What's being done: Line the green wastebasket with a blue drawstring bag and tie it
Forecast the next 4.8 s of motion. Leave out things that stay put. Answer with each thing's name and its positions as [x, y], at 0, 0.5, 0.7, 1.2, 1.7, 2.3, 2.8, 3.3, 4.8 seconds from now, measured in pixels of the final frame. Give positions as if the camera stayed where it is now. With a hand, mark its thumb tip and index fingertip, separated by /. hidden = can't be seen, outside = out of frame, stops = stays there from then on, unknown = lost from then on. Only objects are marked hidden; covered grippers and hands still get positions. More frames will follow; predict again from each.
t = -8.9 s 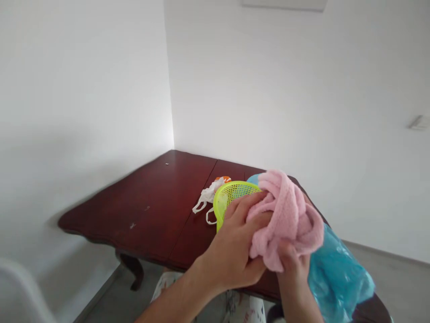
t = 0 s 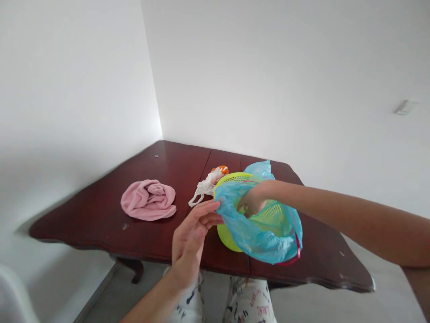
blue bag with red drawstring: [261, 224] [255, 223] [266, 227] [250, 219] [250, 213] [257, 210] [247, 199] [246, 200] [251, 207]
left hand: [200, 227]/[217, 209] [201, 265]/[236, 252] [217, 277]/[248, 253] [201, 247]/[215, 255] [228, 188]/[219, 196] [250, 171]/[243, 174] [224, 160]/[224, 163] [215, 185]/[213, 181] [212, 224]/[213, 220]
right hand: [242, 212]/[240, 204] [229, 206]/[235, 202] unknown

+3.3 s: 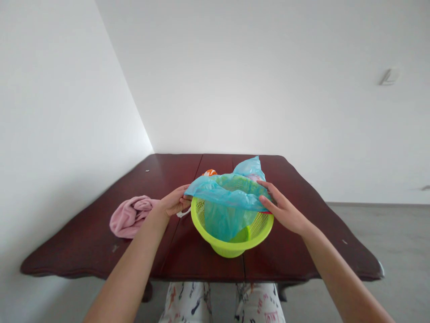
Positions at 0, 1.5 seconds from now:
left hand: [197, 193]/[196, 189] [192, 235]/[192, 230]
right hand: [259, 197]/[255, 183] [270, 250]/[273, 234]

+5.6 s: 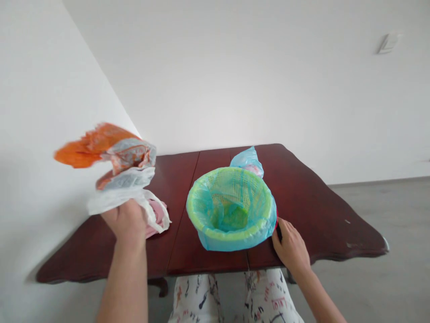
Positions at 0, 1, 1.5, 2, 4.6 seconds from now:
pink towel: [155, 215] [155, 215] [155, 215] hidden [145, 223]
crumpled white and orange plastic bags: [118, 166] [234, 216] [225, 213] stops
left hand: [139, 180]/[144, 174] [226, 212]/[233, 209] [217, 184]/[227, 184] unknown
right hand: [273, 228]/[271, 220] [274, 229]/[270, 225] [274, 230]/[270, 225] [276, 233]/[271, 230] [274, 187]/[273, 193]

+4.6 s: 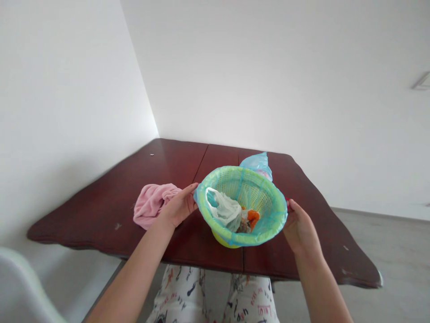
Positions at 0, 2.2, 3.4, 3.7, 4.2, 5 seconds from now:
blue bag with red drawstring: [241, 206] [239, 208] [235, 207] [239, 210] [237, 211] [244, 219]
right hand: [288, 199]/[285, 205] [258, 179]/[247, 183] [277, 185]/[278, 194] [269, 180]/[273, 185] [254, 191]/[257, 200] [286, 234]/[284, 250]

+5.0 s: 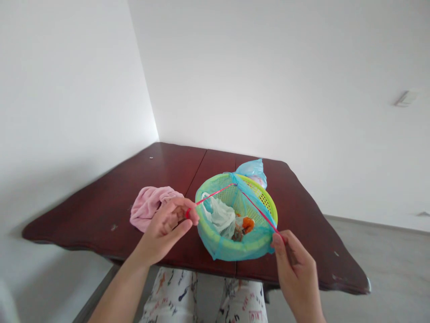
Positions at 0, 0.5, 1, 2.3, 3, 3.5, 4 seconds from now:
blue bag with red drawstring: [235, 218] [233, 220] [222, 216] [216, 204] [217, 214] [217, 216] [240, 247]
left hand: [192, 221]/[195, 209] [168, 193]/[172, 184] [185, 186]/[182, 164] [179, 120]/[178, 113] [191, 126]/[191, 165] [147, 113]/[196, 111] [273, 198]/[260, 204]
right hand: [275, 234]/[273, 250] [290, 221]/[277, 221] [276, 213]/[263, 217] [289, 154]/[278, 164] [267, 163]/[306, 130] [267, 164]/[316, 134] [285, 223]/[240, 203]

